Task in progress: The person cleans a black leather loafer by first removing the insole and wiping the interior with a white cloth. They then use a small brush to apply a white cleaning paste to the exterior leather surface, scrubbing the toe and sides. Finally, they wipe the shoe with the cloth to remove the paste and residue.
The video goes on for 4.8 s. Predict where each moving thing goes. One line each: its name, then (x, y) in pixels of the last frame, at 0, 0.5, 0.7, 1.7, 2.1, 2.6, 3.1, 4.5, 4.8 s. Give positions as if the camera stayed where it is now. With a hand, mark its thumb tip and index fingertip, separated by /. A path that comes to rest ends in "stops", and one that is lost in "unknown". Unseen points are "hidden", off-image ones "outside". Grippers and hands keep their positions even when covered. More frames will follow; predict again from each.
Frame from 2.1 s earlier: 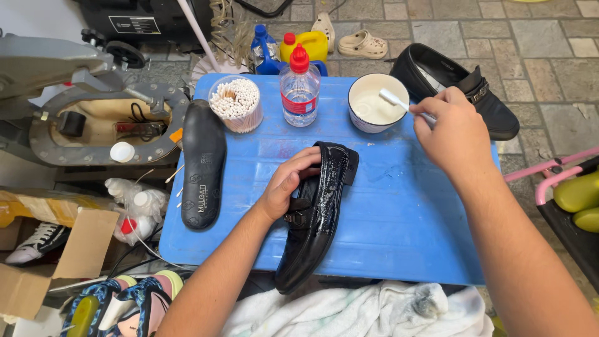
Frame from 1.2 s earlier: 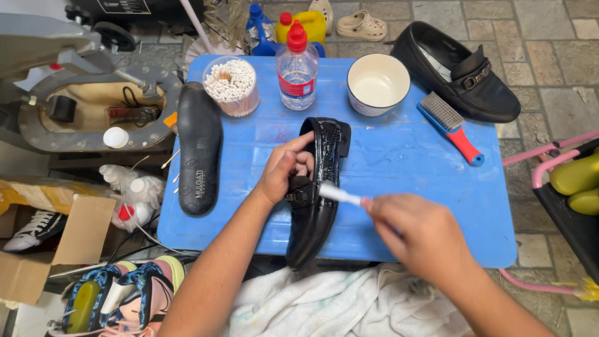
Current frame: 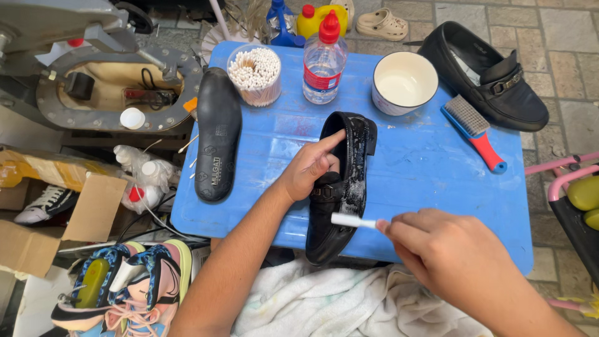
black leather loafer: (341, 185) (337, 184) (336, 183) (341, 183) (339, 183) (343, 177) stops
white toothbrush: (376, 225) (385, 200) (385, 130) (388, 115) (393, 144) (392, 228) (386, 248) (390, 242) (402, 223)
left hand: (324, 160)/(345, 130) (322, 158)/(345, 130) (322, 157)/(346, 129) (325, 155)/(350, 125) (323, 151)/(347, 124) (324, 142)/(338, 117) stops
right hand: (392, 234)/(389, 219) (397, 213)/(397, 204) (395, 149)/(393, 140) (399, 130)/(397, 121) (402, 159)/(399, 152) (406, 251)/(400, 237) (402, 260)/(398, 247) (400, 262)/(396, 247) (415, 233)/(415, 223)

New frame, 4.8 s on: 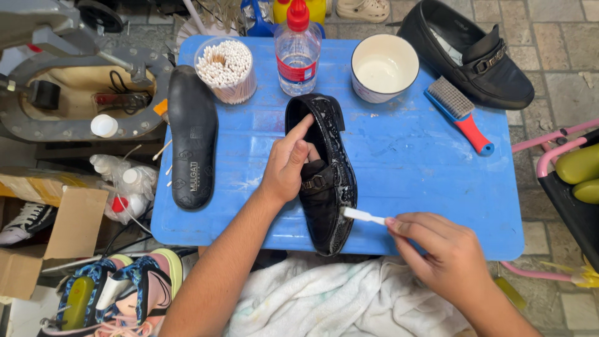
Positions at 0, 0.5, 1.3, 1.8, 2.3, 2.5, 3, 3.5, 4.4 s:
black leather loafer: (324, 174) (325, 176) (314, 175) (313, 171) (312, 170) (311, 171) (310, 170) (310, 170) (317, 173)
white toothbrush: (384, 221) (406, 78) (402, 207) (403, 223) (393, 230) (397, 225) (395, 224) (395, 221) (379, 239)
left hand: (302, 143)/(311, 116) (310, 151)/(322, 137) (331, 147)/(312, 164) (328, 147)/(313, 160) (326, 148)/(313, 158) (326, 147)/(314, 157) (326, 147)/(313, 157) (326, 147)/(313, 161) (318, 153)/(309, 172)
right hand: (398, 230)/(397, 220) (419, 89)/(418, 83) (407, 217)/(408, 207) (407, 234)/(409, 227) (398, 240)/(399, 232) (396, 238)/(398, 231) (395, 236)/(398, 228) (398, 233)/(398, 225) (391, 245)/(389, 237)

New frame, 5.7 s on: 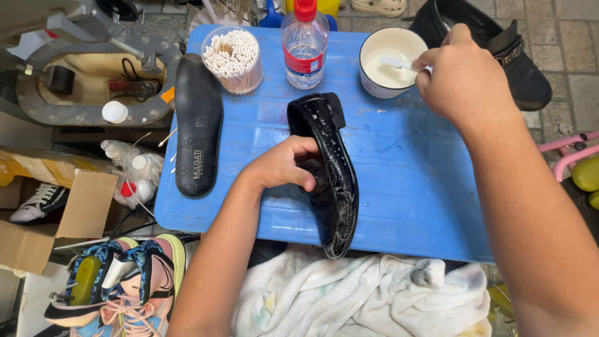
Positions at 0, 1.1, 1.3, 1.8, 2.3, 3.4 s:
black leather loafer: (328, 174) (340, 182) (342, 183) (341, 183) stops
white toothbrush: (410, 66) (370, 104) (374, 109) (362, 106) (378, 136) (385, 154)
left hand: (311, 189)/(335, 160) (317, 193)/(346, 175) (315, 192)/(350, 169) (306, 177)/(352, 129) (283, 133)/(348, 118) (298, 141)/(333, 129)
right hand: (424, 76)/(419, 66) (384, 115)/(380, 102) (387, 118)/(383, 107) (378, 117)/(375, 105) (392, 148)/(388, 141) (397, 167)/(393, 159)

